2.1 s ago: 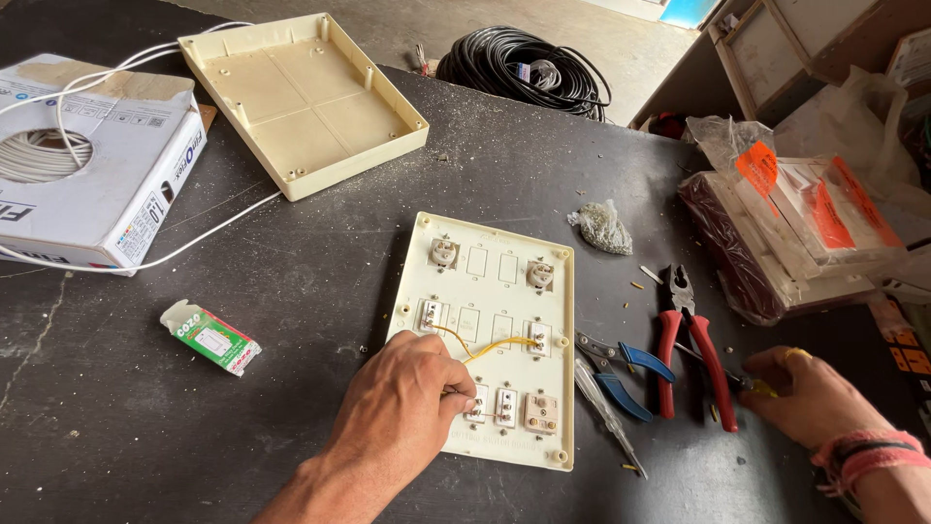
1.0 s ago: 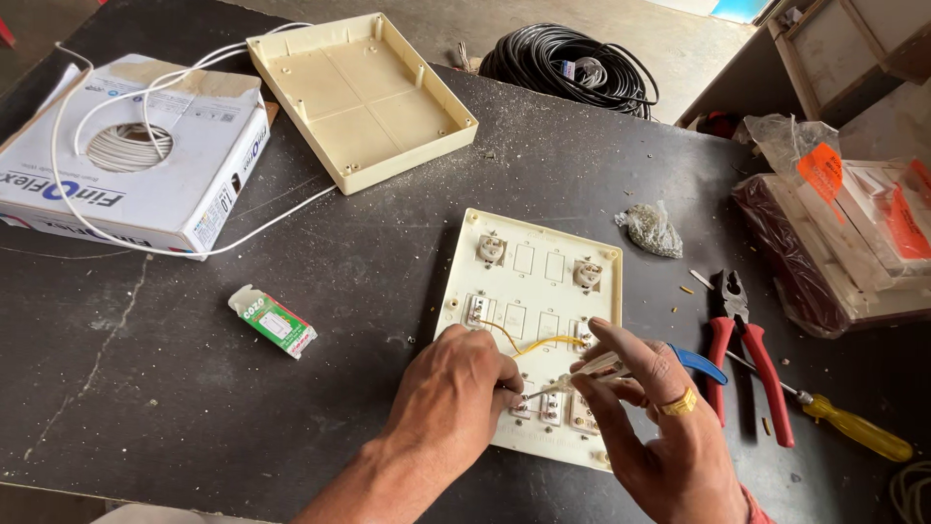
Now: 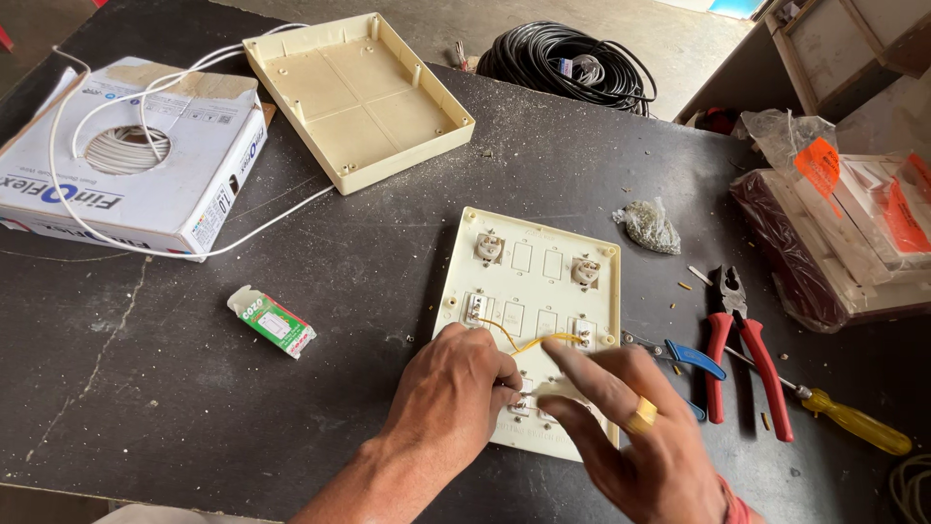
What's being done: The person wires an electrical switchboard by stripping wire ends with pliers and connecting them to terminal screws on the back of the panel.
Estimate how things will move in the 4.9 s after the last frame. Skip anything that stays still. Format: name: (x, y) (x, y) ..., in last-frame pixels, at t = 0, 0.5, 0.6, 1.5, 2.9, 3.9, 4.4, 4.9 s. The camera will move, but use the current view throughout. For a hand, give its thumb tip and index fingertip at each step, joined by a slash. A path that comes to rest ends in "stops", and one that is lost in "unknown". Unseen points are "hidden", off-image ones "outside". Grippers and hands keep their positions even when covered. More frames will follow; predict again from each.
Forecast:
clear tester screwdriver: (564, 387) hidden hidden hidden (657, 423) (649, 397) stops
left hand: (514, 396)/(506, 389) (514, 392)/(508, 382) (512, 397)/(508, 385) (510, 397)/(511, 386) (493, 380)/(494, 369) (566, 492)/(532, 483) (549, 423)/(524, 413) (619, 411)/(595, 421)
right hand: (546, 415)/(551, 337) (553, 386)/(555, 320) (550, 393)/(554, 322) (524, 401)/(538, 352) (599, 376)/(603, 349) (598, 416)/(587, 405) (592, 409)/(578, 400) (599, 398)/(577, 390)

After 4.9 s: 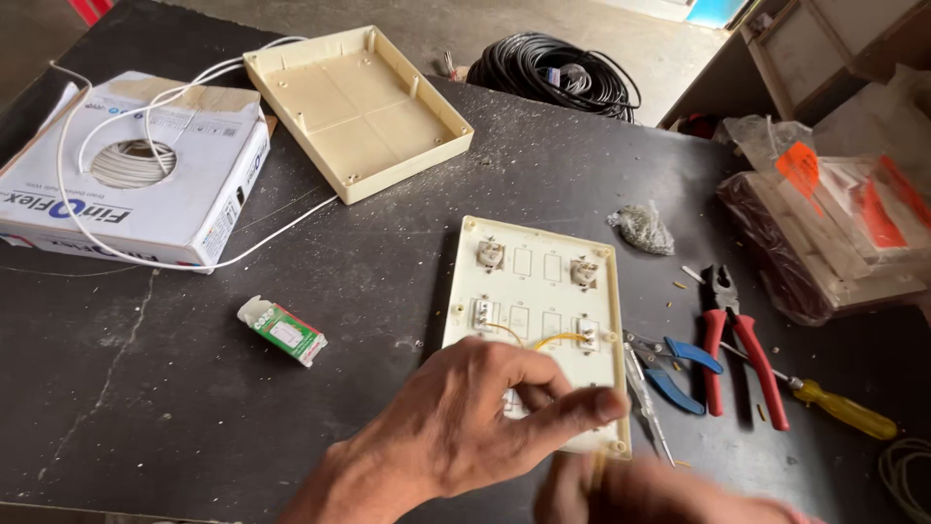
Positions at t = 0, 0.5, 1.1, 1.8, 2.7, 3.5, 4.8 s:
blue-handled wire stripper: (669, 364) (669, 364) (669, 364) (660, 354) (568, 363) (557, 355) (573, 346)
long yellow wire: (598, 469) (452, 254) (272, 360) (256, 336) (260, 340) (272, 347) (275, 352)
left hand: (604, 411)/(583, 421) (344, 225)/(304, 287) (504, 362)/(500, 349) (507, 349)/(505, 344) (508, 314)/(518, 303) (523, 324)/(523, 318) (528, 314)/(529, 315)
right hand: (587, 396)/(565, 388) (612, 315)/(618, 320) (546, 365)/(534, 374) (658, 400)/(672, 326) (558, 380)/(554, 322) (540, 376)/(548, 335) (554, 351)/(564, 359)

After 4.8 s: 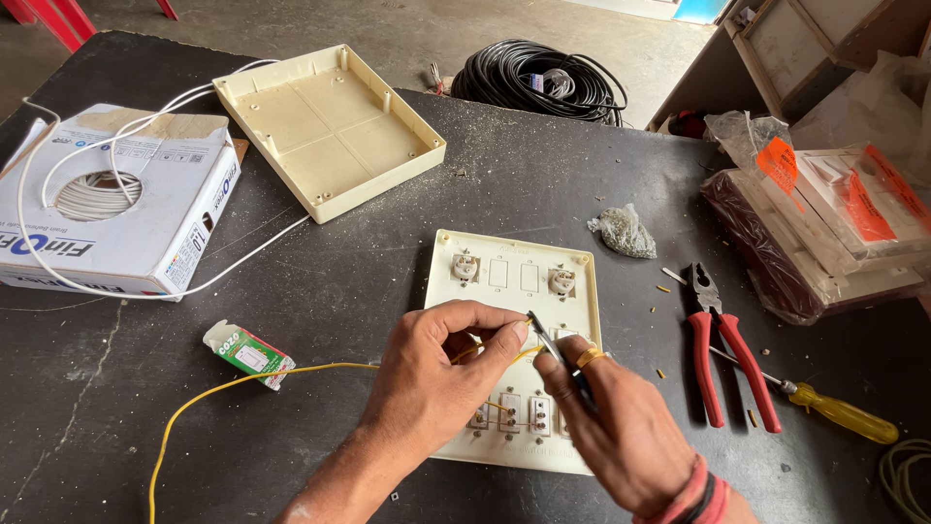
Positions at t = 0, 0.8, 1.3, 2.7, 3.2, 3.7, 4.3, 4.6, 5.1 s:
blue-handled wire stripper: (564, 364) (645, 347) stops
long yellow wire: (276, 373) (288, 372) (302, 376) (401, 265) (431, 271) (422, 267) (425, 271) (427, 273) (424, 278)
left hand: (521, 334)/(522, 334) (526, 373)/(522, 363) (541, 377)/(535, 372) (522, 403)/(542, 394) (526, 420)/(550, 417) (521, 402)/(524, 420) (520, 418)/(528, 426) (523, 420)/(526, 430) (531, 429)/(532, 430)
right hand: (547, 369)/(558, 377) (625, 353)/(654, 323) (567, 386)/(557, 368) (611, 392)/(605, 409) (596, 441)/(590, 418) (573, 448)/(572, 424) (576, 447)/(566, 428) (577, 453)/(565, 427) (577, 455)/(563, 433)

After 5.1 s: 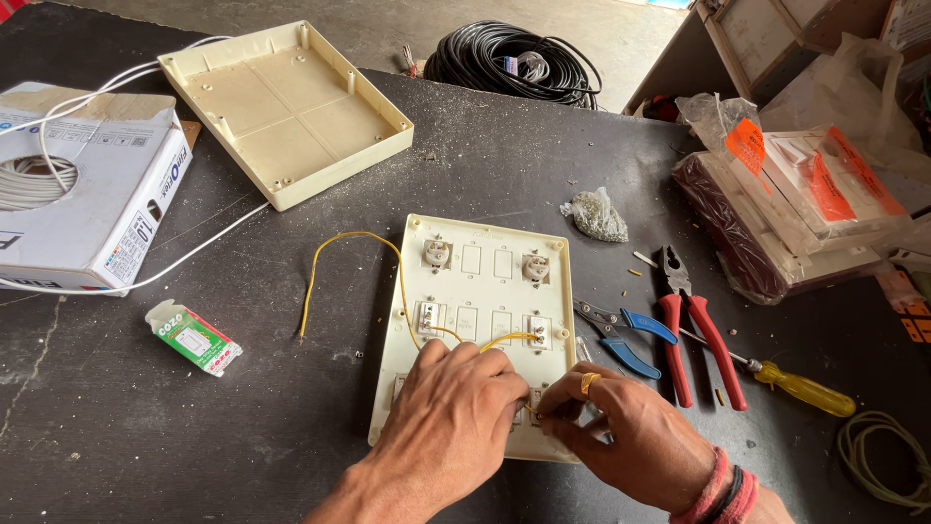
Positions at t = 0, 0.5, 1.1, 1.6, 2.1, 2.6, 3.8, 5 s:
clear tester screwdriver: (585, 355) (585, 355) (585, 355) (585, 355) (585, 355) (585, 355) (585, 355) (610, 367)
left hand: (507, 405)/(508, 406) (518, 410)/(509, 397) (517, 408)/(508, 396) (520, 411)/(506, 397) (518, 410)/(507, 396) (513, 407)/(505, 395) (509, 407)/(509, 390) (528, 407)/(519, 398)
right hand: (553, 430)/(540, 408) (553, 427)/(538, 411) (555, 424)/(536, 403) (557, 423)/(539, 401) (556, 419)/(541, 392) (549, 417)/(535, 399) (549, 423)/(535, 404) (595, 366)/(596, 315)

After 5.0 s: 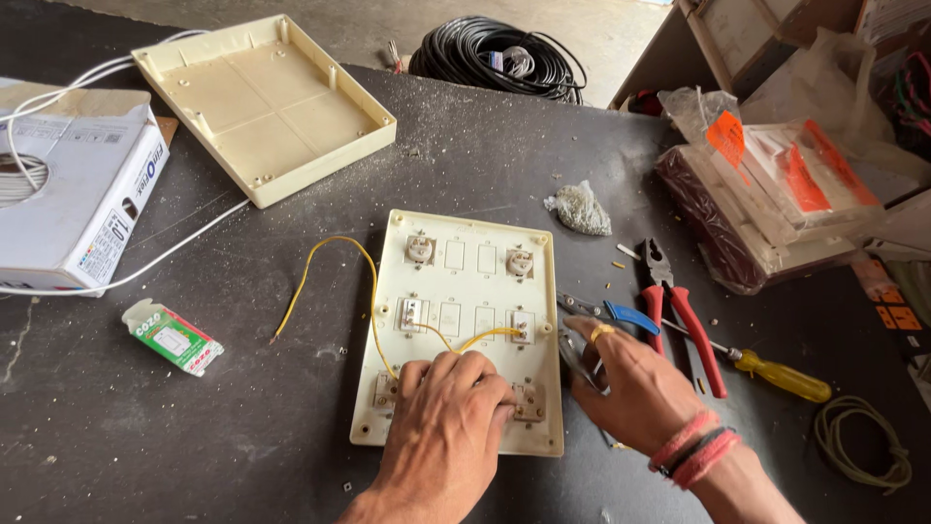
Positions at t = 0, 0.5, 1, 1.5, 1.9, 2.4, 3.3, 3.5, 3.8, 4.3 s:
clear tester screwdriver: (582, 376) (571, 368) (561, 378) (561, 385) (560, 388) (556, 397) (559, 394) (559, 388) (555, 396) (632, 387)
right hand: (573, 370)/(573, 319) (573, 388)/(579, 312) (551, 405)/(561, 333) (542, 403)/(562, 334) (569, 408)/(574, 338) (549, 407)/(567, 342) (552, 413)/(571, 342) (555, 409)/(579, 334) (543, 406)/(566, 353) (605, 385)/(609, 326)

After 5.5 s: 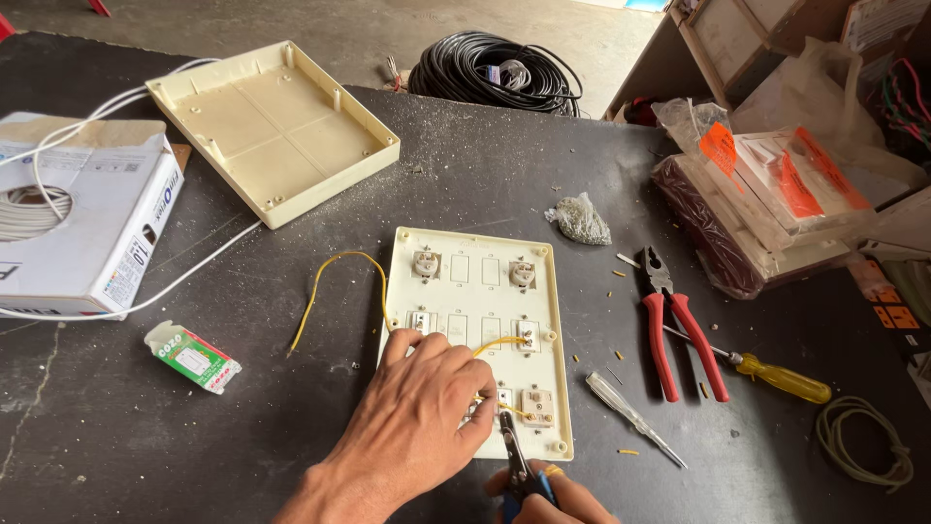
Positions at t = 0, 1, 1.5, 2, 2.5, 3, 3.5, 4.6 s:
blue-handled wire stripper: (519, 473) (504, 451) (512, 454) (721, 366) (708, 368) (690, 370) stops
red-handled pliers: (671, 316) (671, 316) (671, 316) (671, 316) (671, 316) (722, 344) (531, 496) (514, 454)
right hand: (510, 487)/(509, 494) (514, 483)/(510, 478) (526, 488)/(527, 488) (708, 397)/(704, 394) (655, 354)/(718, 326) (690, 342)/(670, 370) (536, 509)/(522, 507) (508, 493)/(514, 483)

